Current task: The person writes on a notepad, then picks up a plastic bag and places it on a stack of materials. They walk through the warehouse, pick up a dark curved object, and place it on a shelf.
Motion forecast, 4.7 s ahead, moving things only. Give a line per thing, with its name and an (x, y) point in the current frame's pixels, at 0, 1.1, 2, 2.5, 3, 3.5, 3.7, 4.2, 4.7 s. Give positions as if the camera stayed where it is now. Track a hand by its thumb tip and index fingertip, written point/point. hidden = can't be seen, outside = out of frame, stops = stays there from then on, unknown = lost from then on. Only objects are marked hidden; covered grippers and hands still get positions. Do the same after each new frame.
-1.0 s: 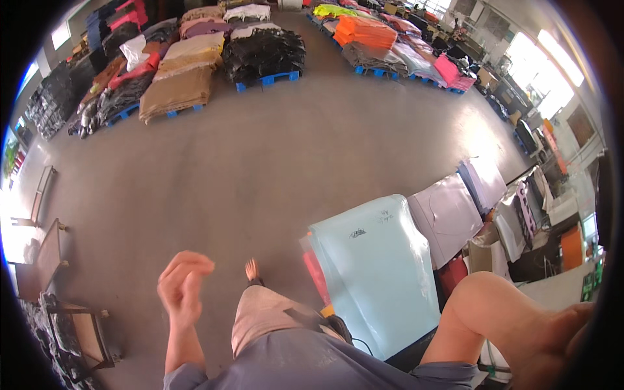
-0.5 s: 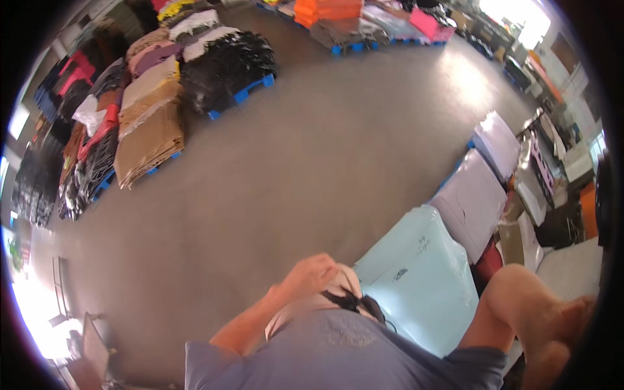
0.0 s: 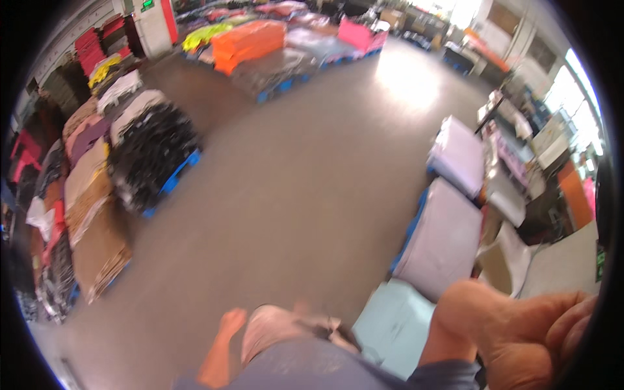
left hand: (244, 318)/(242, 321) (316, 128)/(313, 133) (379, 60)/(378, 63) (385, 76)/(382, 78) (411, 48)/(410, 50) (407, 59)/(405, 61) (414, 50)/(413, 51) (418, 46)/(417, 47) (420, 47)/(419, 48)

